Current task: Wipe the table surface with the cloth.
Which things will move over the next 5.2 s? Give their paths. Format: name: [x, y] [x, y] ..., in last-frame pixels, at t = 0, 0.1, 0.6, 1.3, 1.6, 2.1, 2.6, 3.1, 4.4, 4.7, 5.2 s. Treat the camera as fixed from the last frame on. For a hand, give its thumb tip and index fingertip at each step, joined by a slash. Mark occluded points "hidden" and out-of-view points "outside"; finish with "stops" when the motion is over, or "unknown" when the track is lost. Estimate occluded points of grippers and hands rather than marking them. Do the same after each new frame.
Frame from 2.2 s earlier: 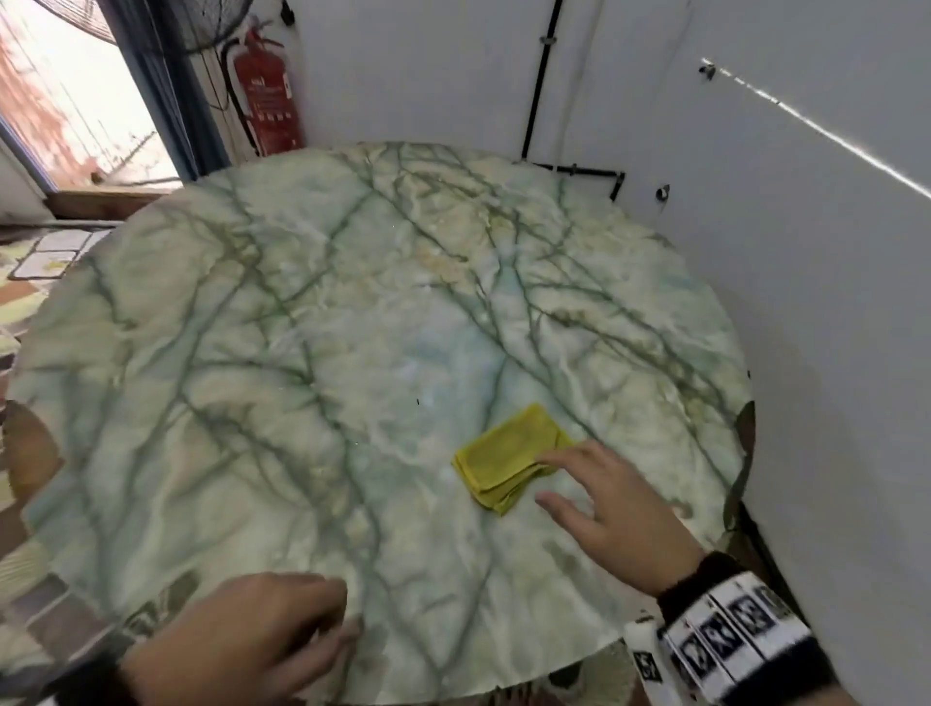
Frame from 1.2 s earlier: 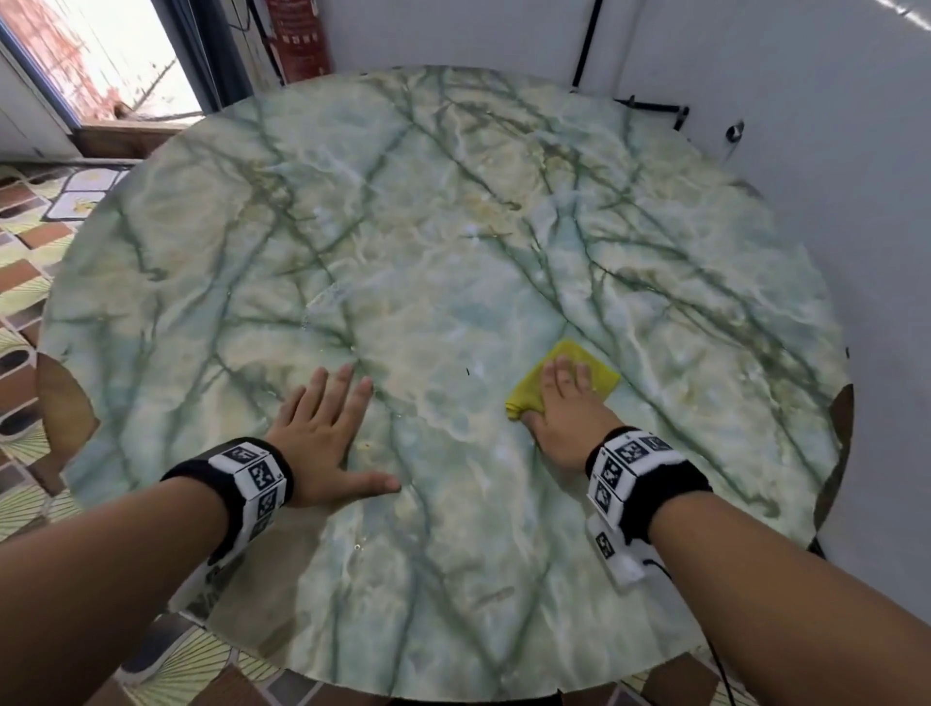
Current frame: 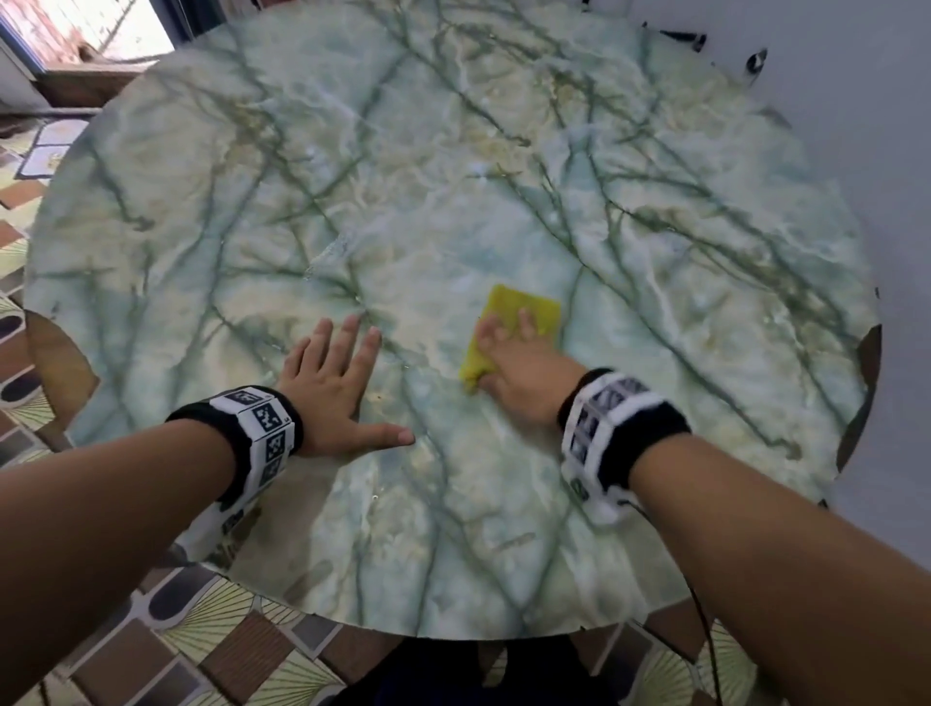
folded yellow cloth: [512, 338] [480, 415] [557, 312] [545, 300] [524, 273] [446, 254] [432, 224] [411, 205] [380, 298] [419, 235] [455, 212]
left hand: [414, 433]/[375, 329] [414, 444]/[374, 328] [414, 454]/[374, 328] [411, 454]/[377, 326] [326, 354]/[300, 242] [301, 338]/[278, 236] [300, 338]/[278, 235] [299, 338]/[278, 236] [291, 347]/[279, 236] stops
right hand: [484, 380]/[483, 330] [465, 470]/[448, 408] [515, 350]/[528, 301] [509, 320]/[534, 281] [484, 288]/[510, 257] [411, 269]/[424, 242] [399, 240]/[415, 218] [385, 224]/[387, 221] [368, 332]/[359, 297] [389, 249]/[397, 231] [424, 224]/[429, 219]

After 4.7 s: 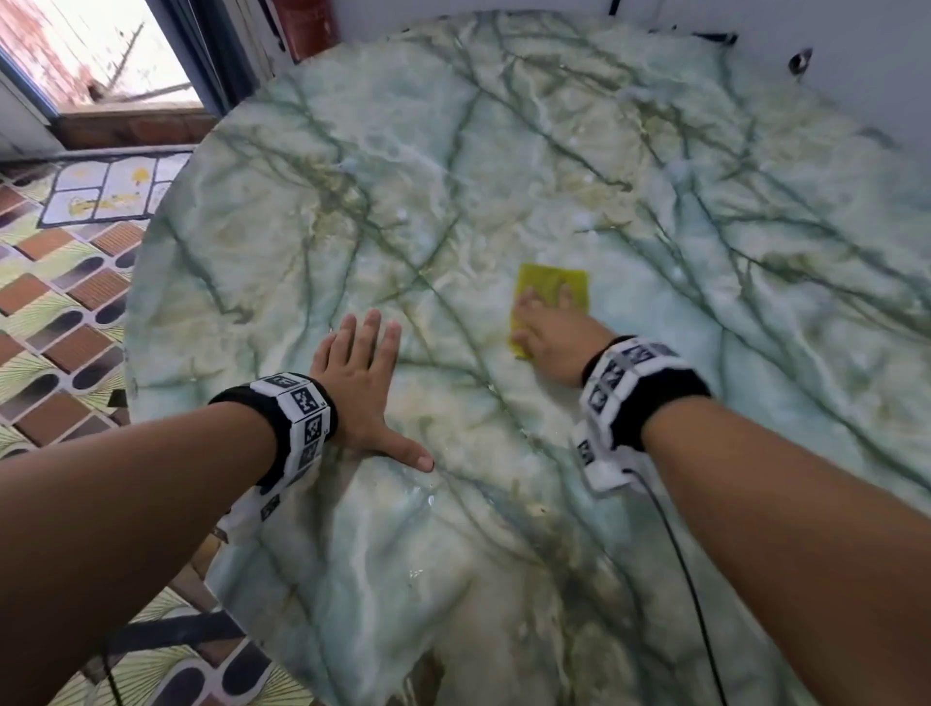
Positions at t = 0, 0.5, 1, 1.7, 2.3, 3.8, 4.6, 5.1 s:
folded yellow cloth: [550, 310] [585, 281] [531, 267] [505, 317] [504, 410] [620, 447] [510, 488] [528, 401]
left hand: [439, 459]/[393, 319] [440, 460]/[393, 319] [438, 460]/[393, 319] [439, 457]/[388, 317] [440, 461]/[389, 317] [430, 562]/[380, 394] [414, 583]/[380, 392] [405, 572]/[386, 392]
right hand: [522, 331]/[519, 305] [555, 298]/[549, 286] [506, 287]/[501, 273] [475, 342]/[473, 311] [487, 447]/[470, 400] [577, 465]/[581, 423] [479, 527]/[474, 468] [492, 424]/[493, 381]

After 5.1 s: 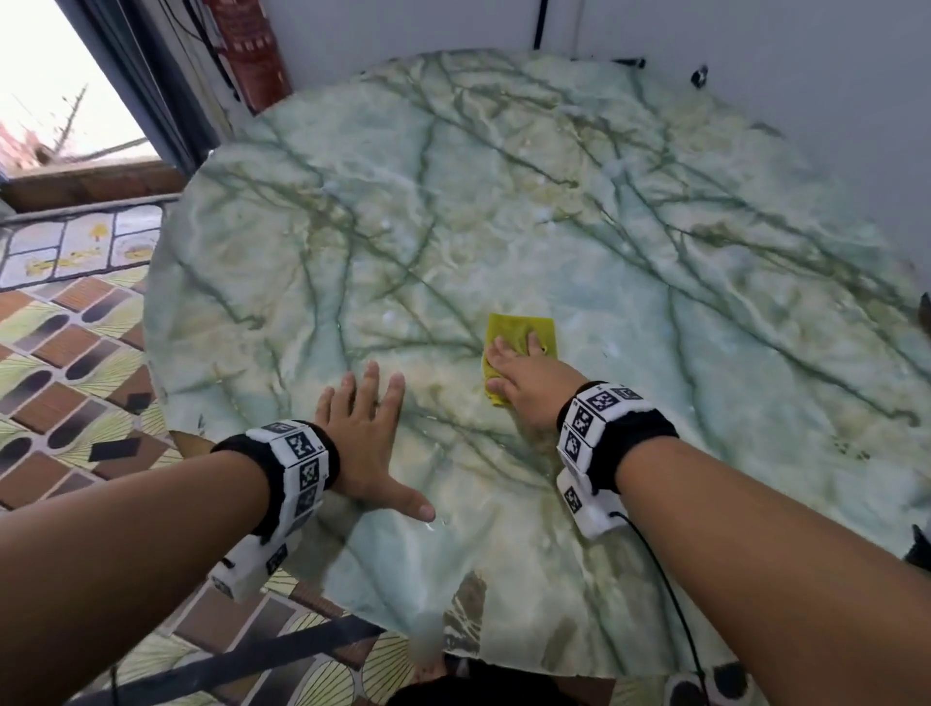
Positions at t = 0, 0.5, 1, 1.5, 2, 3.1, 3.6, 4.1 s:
folded yellow cloth: [519, 358] [501, 297] [482, 313] [495, 256] [497, 231] [486, 248] [506, 276] [472, 334]
left hand: [439, 509]/[397, 368] [376, 364]/[353, 275] [351, 313]/[349, 246] [344, 305]/[341, 231] stops
right hand: [493, 381]/[487, 348] [473, 303]/[474, 273] [453, 304]/[494, 283] [479, 272]/[490, 246] [485, 246]/[494, 221] [477, 261]/[481, 236] [493, 292]/[501, 267] [465, 348]/[474, 316]

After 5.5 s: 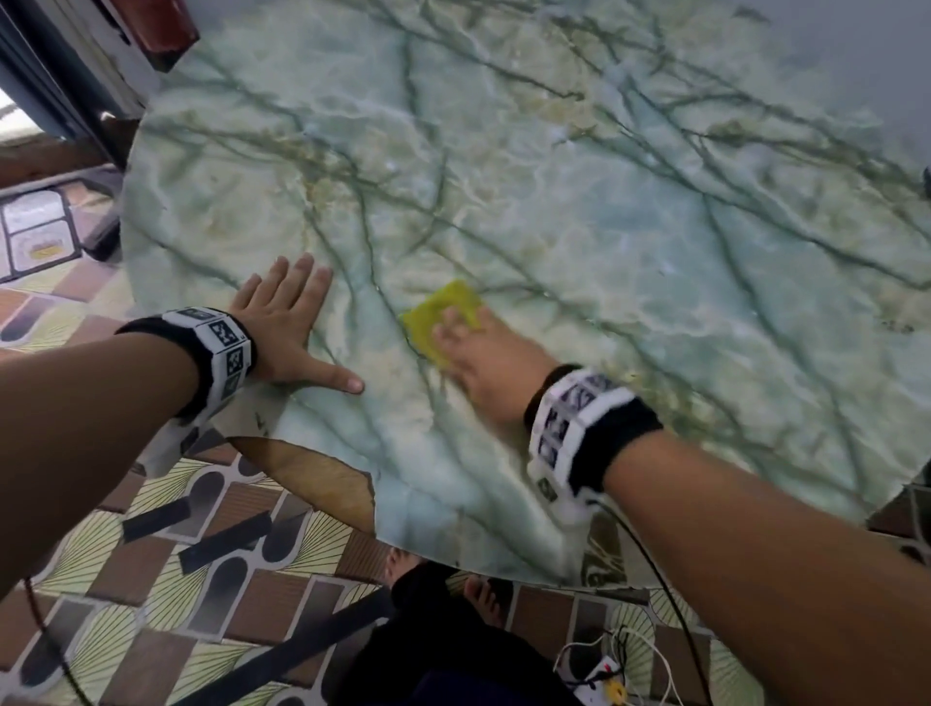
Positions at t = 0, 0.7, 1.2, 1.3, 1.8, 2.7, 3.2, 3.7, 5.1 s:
folded yellow cloth: [452, 329] [527, 363] [478, 409] [557, 335] [505, 359] [424, 226] [445, 178] [346, 154] [414, 110]
left hand: [370, 380]/[329, 265] [368, 379]/[328, 264] [369, 379]/[328, 265] [369, 378]/[328, 264] [367, 379]/[327, 266] [333, 336]/[322, 253] [283, 213]/[294, 133] [281, 216]/[296, 132] [275, 220]/[299, 136]
right hand: [456, 359]/[440, 317] [534, 394]/[511, 355] [504, 438]/[464, 400] [570, 368]/[540, 325] [524, 390]/[490, 354] [416, 248]/[410, 220] [423, 183]/[444, 163] [345, 176]/[343, 154] [401, 119]/[412, 105]

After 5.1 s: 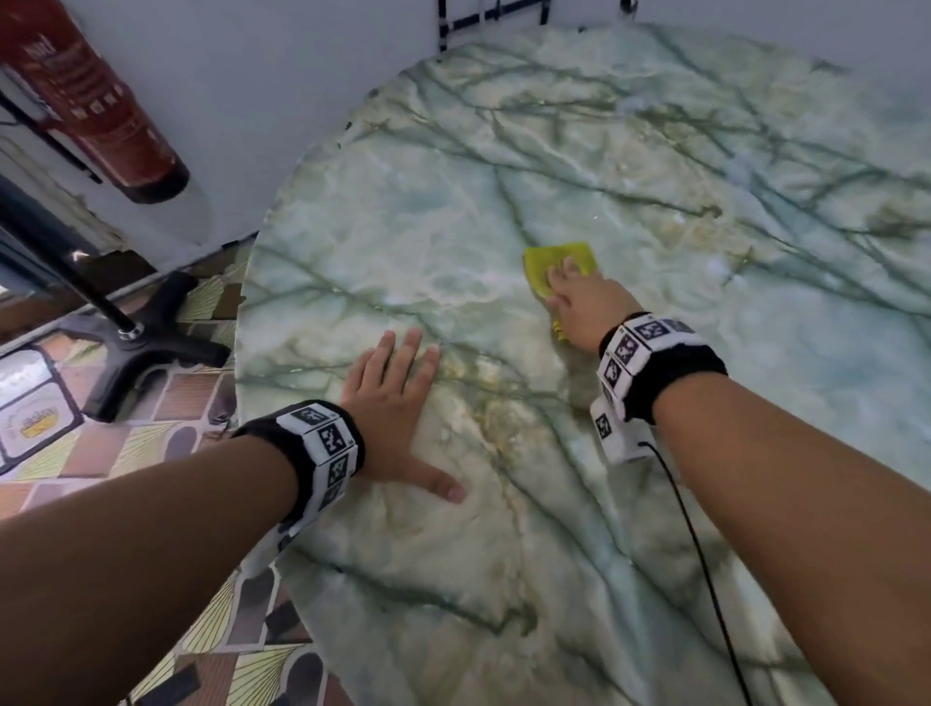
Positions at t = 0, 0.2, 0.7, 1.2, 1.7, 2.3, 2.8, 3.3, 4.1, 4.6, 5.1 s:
folded yellow cloth: [563, 282] [483, 303] [575, 342] [698, 351] [797, 319] [774, 276] [759, 338] [739, 402] [599, 427] [697, 410] [712, 481]
left hand: [468, 493]/[434, 345] [466, 493]/[431, 345] [466, 492]/[431, 343] [494, 487]/[461, 343] [612, 467]/[589, 329] [621, 463]/[591, 327] [618, 466]/[585, 329] [496, 539]/[484, 380] stops
right hand: [555, 299]/[551, 271] [484, 327]/[472, 296] [573, 367]/[561, 331] [687, 367]/[682, 332] [787, 326]/[784, 301] [773, 288]/[766, 260] [753, 355]/[747, 320] [735, 427]/[725, 379] [602, 466]/[586, 415] [680, 432]/[680, 386] [697, 503]/[706, 455]

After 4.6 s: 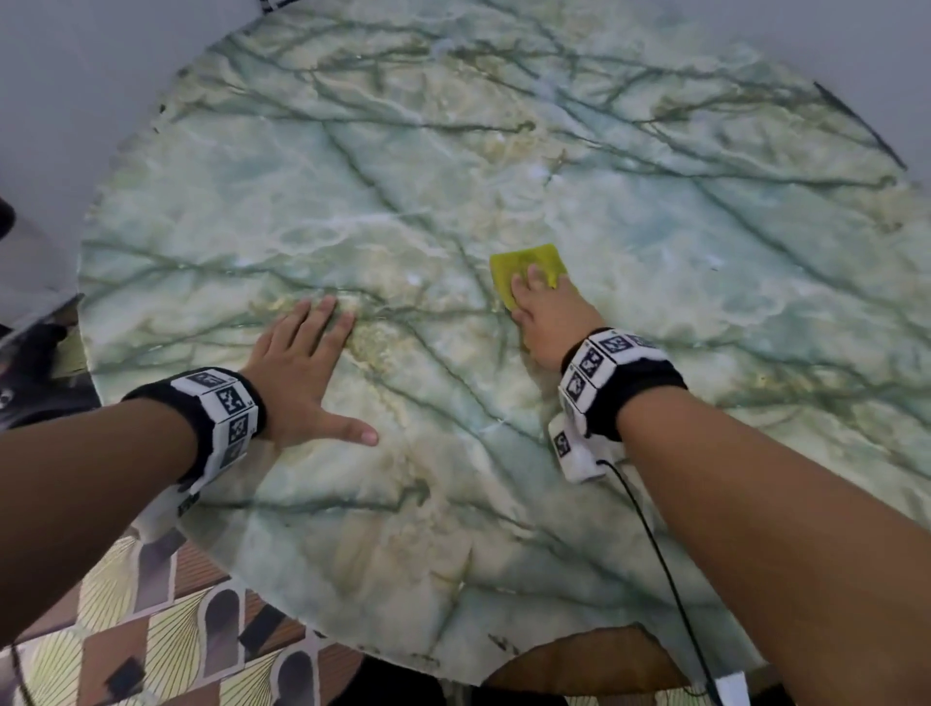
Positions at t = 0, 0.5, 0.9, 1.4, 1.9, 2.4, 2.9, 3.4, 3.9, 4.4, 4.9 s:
folded yellow cloth: [531, 287] [554, 340] [475, 393] [468, 363] [441, 351] [432, 272] [425, 195] [419, 181] [411, 172] [402, 167] [389, 160]
left hand: [380, 432]/[346, 309] [376, 433]/[351, 309] [373, 435]/[350, 309] [375, 436]/[350, 308] [360, 444]/[354, 314] [301, 349]/[308, 247] [236, 274]/[259, 178] stops
right hand: [520, 307]/[516, 272] [544, 360]/[547, 322] [470, 427]/[467, 380] [464, 396]/[460, 352] [432, 381]/[433, 336] [422, 288]/[426, 257] [410, 202]/[420, 181] [407, 193]/[417, 167] [401, 191]/[406, 160] [394, 189]/[392, 158] [382, 181]/[378, 154]

